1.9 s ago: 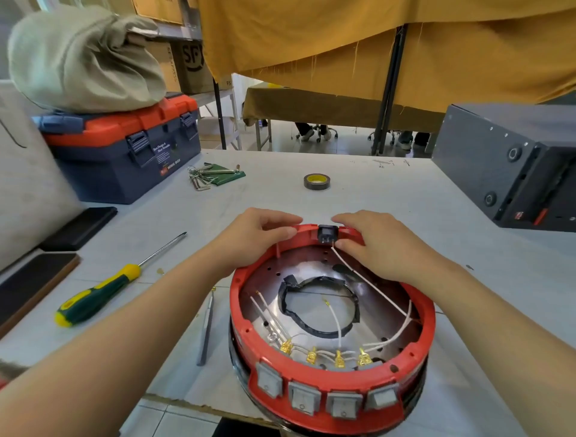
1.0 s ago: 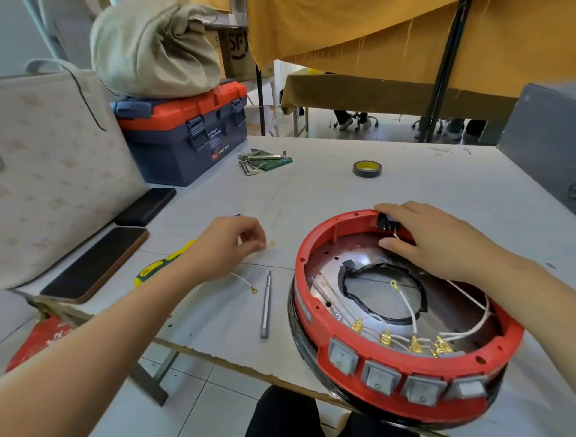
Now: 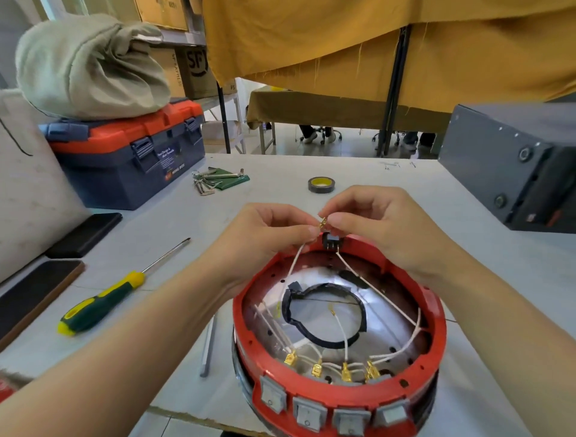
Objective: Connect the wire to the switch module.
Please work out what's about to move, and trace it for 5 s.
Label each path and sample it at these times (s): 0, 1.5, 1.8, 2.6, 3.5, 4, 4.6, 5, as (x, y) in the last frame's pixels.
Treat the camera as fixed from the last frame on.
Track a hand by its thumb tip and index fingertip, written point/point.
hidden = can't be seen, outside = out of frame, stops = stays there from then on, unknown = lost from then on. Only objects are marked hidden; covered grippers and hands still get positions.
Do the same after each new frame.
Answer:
short white wire with brass terminals: (297, 257) (316, 292) (316, 293) (335, 292) (335, 290) (339, 291) (339, 289) (341, 287)
left hand: (319, 236)/(322, 233) (327, 255)/(332, 261) (328, 256)/(332, 261) (331, 255)/(333, 263) (332, 250)/(333, 258) (336, 257)/(335, 267) (338, 249)/(334, 263) (260, 233)/(269, 230)
right hand: (328, 217)/(319, 215) (332, 229)/(328, 241) (333, 229)/(328, 241) (334, 230)/(331, 244) (335, 229)/(332, 245) (334, 228)/(331, 244) (334, 229)/(329, 243) (331, 239)/(327, 239)

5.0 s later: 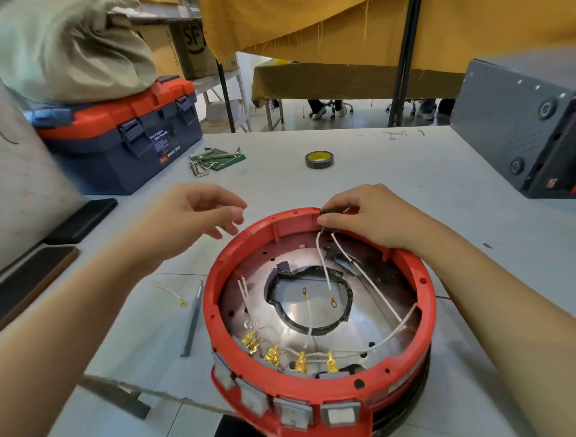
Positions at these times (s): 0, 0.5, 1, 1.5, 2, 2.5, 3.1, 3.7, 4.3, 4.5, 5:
round red cooker base with switches: (320, 317) (326, 322) (327, 322) (323, 317) (318, 310) (318, 310) (318, 310) (313, 313) (305, 317) stops
short white wire with brass terminals: (171, 293) (163, 298) (182, 260) (208, 210) (283, 216) (305, 214) (292, 229) (269, 261) (308, 254) (308, 257) (326, 252)
left hand: (238, 212)/(247, 209) (183, 293)/(188, 290) (188, 291)/(189, 296) (218, 186)/(226, 190) (287, 228)/(293, 193) (295, 228)/(304, 200) (314, 212)/(321, 218) (320, 227)/(319, 232) (323, 231)/(319, 238) (325, 230)/(321, 238) (336, 227)/(338, 237)
right hand: (317, 215)/(314, 216) (314, 220)/(313, 220) (316, 220)/(314, 219) (314, 219)/(316, 220) (325, 187)/(317, 182) (319, 195)/(316, 196) (313, 198)/(309, 200) (324, 208)/(313, 214) (324, 209)/(315, 218) (323, 209)/(317, 219) (326, 210)/(319, 222)

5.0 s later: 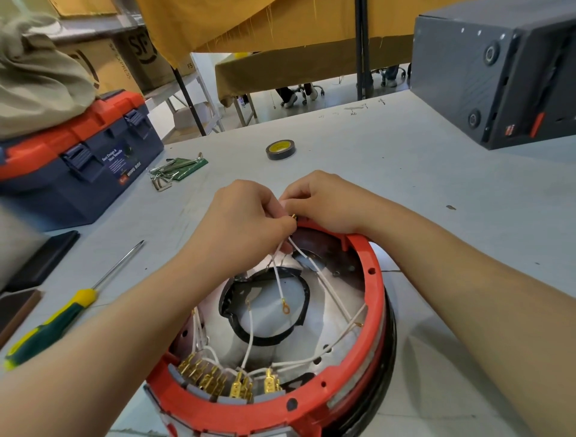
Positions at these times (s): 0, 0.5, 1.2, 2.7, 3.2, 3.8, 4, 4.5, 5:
round red cooker base with switches: (270, 323) (269, 322) (269, 322) (275, 310) (303, 273) (277, 223) (267, 198) (225, 173) (268, 242)
short white wire with brass terminals: (277, 249) (275, 232) (277, 253) (313, 176) (313, 176) (313, 176) (313, 176) hidden hidden
left hand: (286, 219)/(287, 230) (274, 234)/(274, 246) (275, 221)/(275, 235) (217, 225)/(213, 211) (225, 251)/(220, 227) (187, 186)/(187, 178) (212, 192)/(171, 142) (274, 218)/(238, 58) (292, 301)/(306, 195)
right hand: (276, 203)/(272, 217) (273, 202)/(270, 213) (274, 201)/(270, 213) (280, 204)/(281, 205) (346, 187)/(351, 175) (358, 153)/(354, 149) (370, 138)/(365, 129) (406, 120)/(367, 137) (372, 194)/(370, 187)

